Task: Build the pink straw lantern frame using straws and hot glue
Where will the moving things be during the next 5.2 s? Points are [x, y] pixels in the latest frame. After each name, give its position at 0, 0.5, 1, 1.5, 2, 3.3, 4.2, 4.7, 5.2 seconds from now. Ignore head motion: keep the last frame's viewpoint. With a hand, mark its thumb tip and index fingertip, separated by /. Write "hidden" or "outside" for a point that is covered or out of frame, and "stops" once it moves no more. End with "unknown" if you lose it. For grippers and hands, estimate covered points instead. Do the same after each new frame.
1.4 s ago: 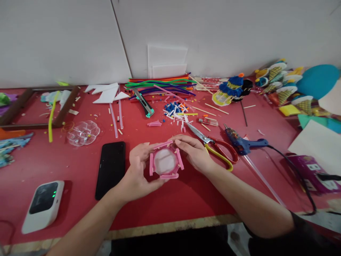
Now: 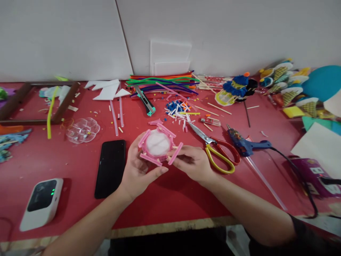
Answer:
left hand: [167, 167]/[146, 134] [168, 167]/[146, 134] [164, 164]/[143, 135] [164, 164]/[144, 136] [165, 158]/[156, 137] [167, 163]/[157, 142] [166, 164]/[151, 132] stops
right hand: [167, 160]/[164, 160] [167, 163]/[160, 165] [169, 163]/[164, 162] [172, 155]/[170, 152] [169, 153]/[170, 151] [168, 159]/[169, 155] stops

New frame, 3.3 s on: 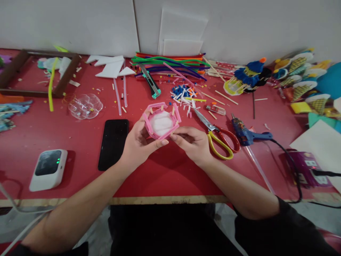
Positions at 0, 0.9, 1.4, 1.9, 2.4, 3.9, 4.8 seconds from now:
pink straw lantern frame: [162, 122] [161, 122] [161, 123] [160, 123] [161, 124] [176, 150] [175, 149]
left hand: [169, 141]/[160, 120] [168, 142]/[155, 111] [169, 143]/[154, 111] [168, 142]/[153, 110] [168, 143]/[155, 114] [173, 171]/[177, 133] [173, 169]/[175, 133]
right hand: [171, 137]/[171, 135] [170, 138]/[170, 136] [169, 138]/[169, 136] [169, 138]/[169, 136] [175, 137]/[173, 133] [181, 140]/[180, 135] [179, 140]/[179, 135]

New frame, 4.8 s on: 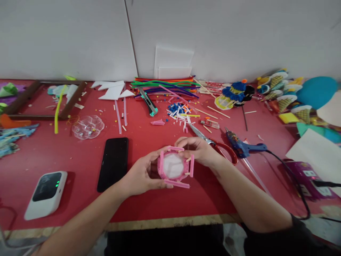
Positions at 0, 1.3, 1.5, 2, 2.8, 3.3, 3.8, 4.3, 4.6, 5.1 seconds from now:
pink straw lantern frame: [174, 166] [170, 163] [171, 165] [163, 150] [164, 150] [164, 151] [163, 149] [159, 149] [157, 147] [161, 151]
left hand: [173, 188]/[174, 150] [169, 182]/[173, 152] [171, 186]/[176, 154] [168, 168]/[160, 142] [166, 165]/[153, 136] [165, 166]/[153, 137] [165, 166]/[153, 137] [163, 163]/[149, 135] [163, 163]/[150, 135] [164, 169]/[153, 137]
right hand: [178, 157]/[177, 152] [181, 146]/[178, 142] [180, 148]/[177, 149] [187, 139]/[181, 132] [179, 158]/[175, 137] [180, 157]/[175, 139] [179, 158]/[175, 138] [184, 146]/[179, 132] [175, 145]/[172, 137] [172, 157]/[168, 142]

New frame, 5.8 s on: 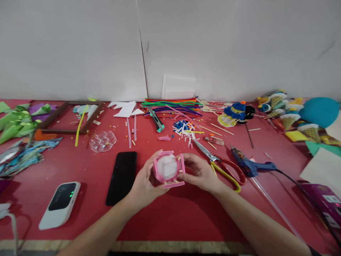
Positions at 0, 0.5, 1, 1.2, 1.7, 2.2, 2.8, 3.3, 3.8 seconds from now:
pink straw lantern frame: [168, 168] [168, 167] [169, 168] [168, 168] [164, 159] [167, 158] [166, 156] stops
left hand: [173, 186]/[163, 152] [175, 186]/[163, 153] [174, 185]/[163, 154] [173, 184]/[162, 152] [173, 170]/[166, 156] [172, 171]/[166, 158] [174, 172]/[169, 159] [174, 173]/[164, 154] [175, 176]/[162, 149]
right hand: [178, 178]/[176, 160] [178, 177]/[175, 160] [178, 176]/[175, 159] [178, 174]/[177, 158] [175, 169]/[175, 167] [174, 169]/[173, 168] [174, 169]/[174, 168] [175, 171]/[174, 171] [176, 172]/[171, 173]

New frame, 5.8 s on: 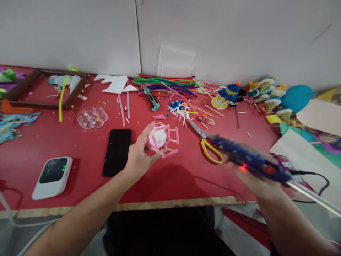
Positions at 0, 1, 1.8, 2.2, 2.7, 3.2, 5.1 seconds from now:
pink straw lantern frame: [161, 139] [158, 137] [160, 137] [159, 136] [160, 137] [160, 137] [155, 134]
blue hot glue gun: [250, 160] [195, 157] stops
left hand: [166, 152]/[153, 126] [163, 149]/[151, 124] [161, 148]/[154, 126] [160, 148]/[153, 125] [160, 149]/[154, 126] [160, 149]/[154, 126] [160, 144]/[146, 121]
right hand: [220, 166]/[219, 155] [193, 163]/[188, 159] stops

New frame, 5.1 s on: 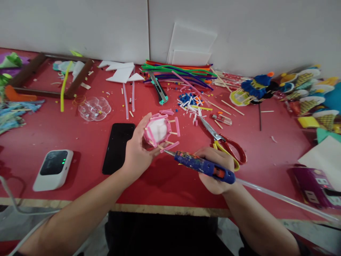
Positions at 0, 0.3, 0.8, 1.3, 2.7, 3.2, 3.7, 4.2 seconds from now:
pink straw lantern frame: [160, 132] [160, 131] [160, 132] [160, 131] [159, 131] [151, 126] [143, 122] [140, 122]
blue hot glue gun: [204, 166] [204, 166] [205, 167] [206, 169] [205, 172] [256, 136] [261, 142] [267, 144]
left hand: [165, 143]/[151, 116] [166, 145]/[151, 117] [166, 144]/[151, 117] [167, 146]/[151, 118] [167, 145]/[150, 118] [163, 136]/[148, 115] [158, 132]/[142, 113] [155, 131]/[134, 109]
right hand: [201, 170]/[198, 166] [201, 170]/[198, 166] [203, 170]/[198, 166] [200, 170]/[195, 164] [201, 171]/[195, 166] [239, 143]/[246, 137] [251, 128]/[249, 124] [166, 114]/[163, 114]

